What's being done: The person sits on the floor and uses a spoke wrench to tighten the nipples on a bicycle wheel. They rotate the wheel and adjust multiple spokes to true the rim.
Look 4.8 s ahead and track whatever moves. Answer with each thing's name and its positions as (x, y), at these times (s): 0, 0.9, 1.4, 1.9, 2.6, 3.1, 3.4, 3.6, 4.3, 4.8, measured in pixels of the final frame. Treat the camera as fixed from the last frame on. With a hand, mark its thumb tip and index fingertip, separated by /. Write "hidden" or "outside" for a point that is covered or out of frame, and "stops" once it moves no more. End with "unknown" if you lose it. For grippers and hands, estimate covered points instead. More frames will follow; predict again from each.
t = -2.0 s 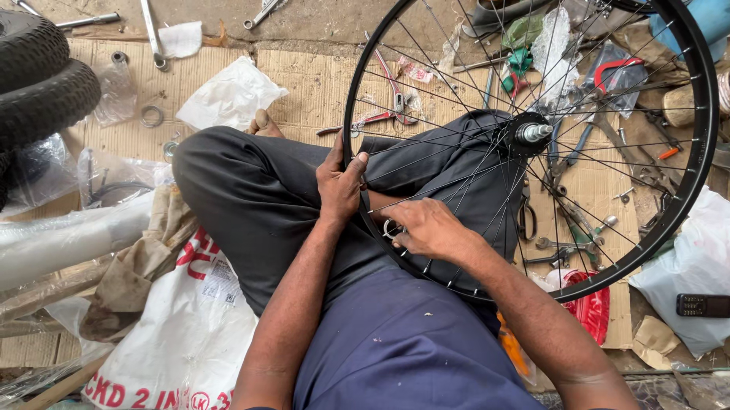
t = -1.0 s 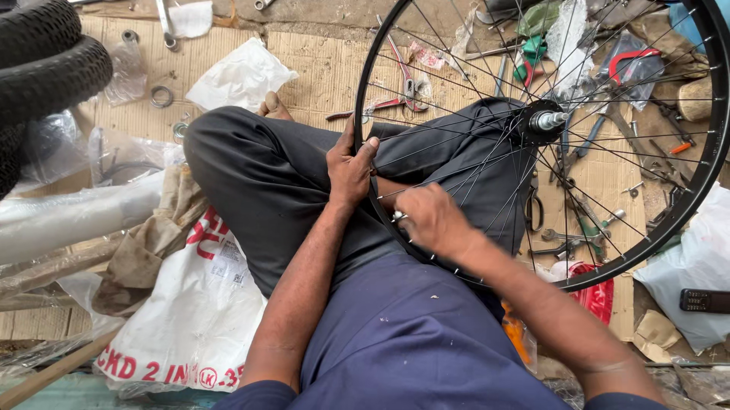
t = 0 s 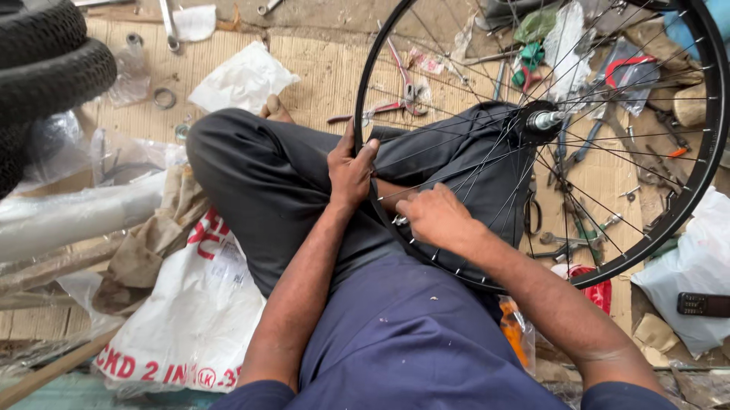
round silver spoke wrench: (400, 221) (415, 207) (410, 205) (418, 213) (413, 215) (402, 209) (405, 212) (411, 214) stops
right hand: (415, 218)/(410, 212) (418, 204)/(420, 197) (411, 222)/(408, 207) (415, 225)/(422, 216) (413, 225)/(418, 219) (405, 212)/(401, 204) (412, 212)/(409, 204) stops

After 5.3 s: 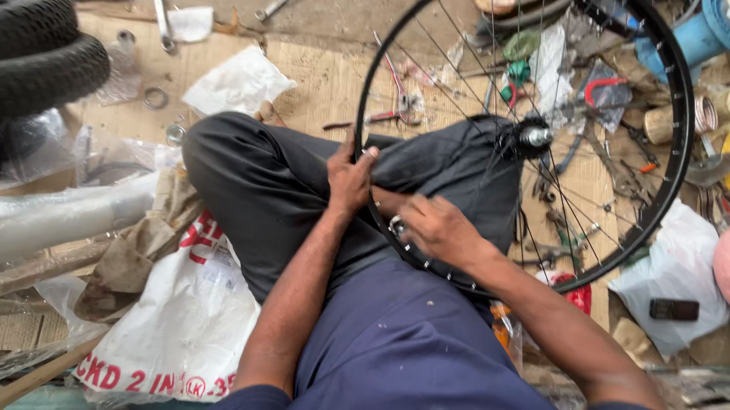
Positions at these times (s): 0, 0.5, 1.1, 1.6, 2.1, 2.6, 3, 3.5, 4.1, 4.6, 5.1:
round silver spoke wrench: (397, 225) (398, 223) (394, 223) (396, 216) (387, 206) (381, 221) stops
left hand: (374, 150)/(358, 119) (375, 147)/(359, 117) (369, 153)/(354, 125) (370, 150)/(355, 123) (374, 148)/(356, 120) (347, 134)/(348, 117) (346, 140)/(346, 122) (359, 144)/(346, 119) (363, 149)/(351, 121) stops
right hand: (408, 224)/(402, 219) (398, 229)/(395, 210) (400, 236)/(388, 216) (410, 208)/(399, 197) (393, 202)/(387, 197) (394, 223)/(384, 211) (392, 232)/(384, 215) (392, 221)/(387, 212) (393, 225)/(384, 213) (387, 236)/(385, 220) (396, 238)/(391, 224)

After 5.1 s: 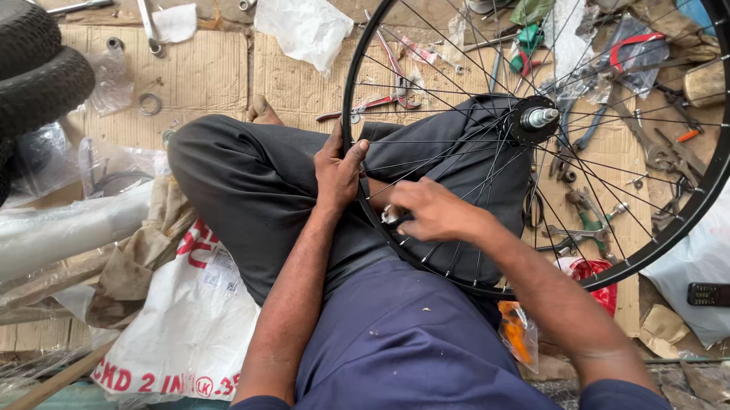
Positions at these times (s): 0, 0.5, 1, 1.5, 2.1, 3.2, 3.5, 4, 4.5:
right hand: (402, 230)/(396, 215) (400, 231)/(386, 207) (400, 221)/(388, 207) (401, 236)/(390, 218) (406, 235)/(390, 214) (400, 225)/(392, 217) (399, 224)/(385, 205) (405, 224)/(398, 210) (402, 223)/(396, 208)

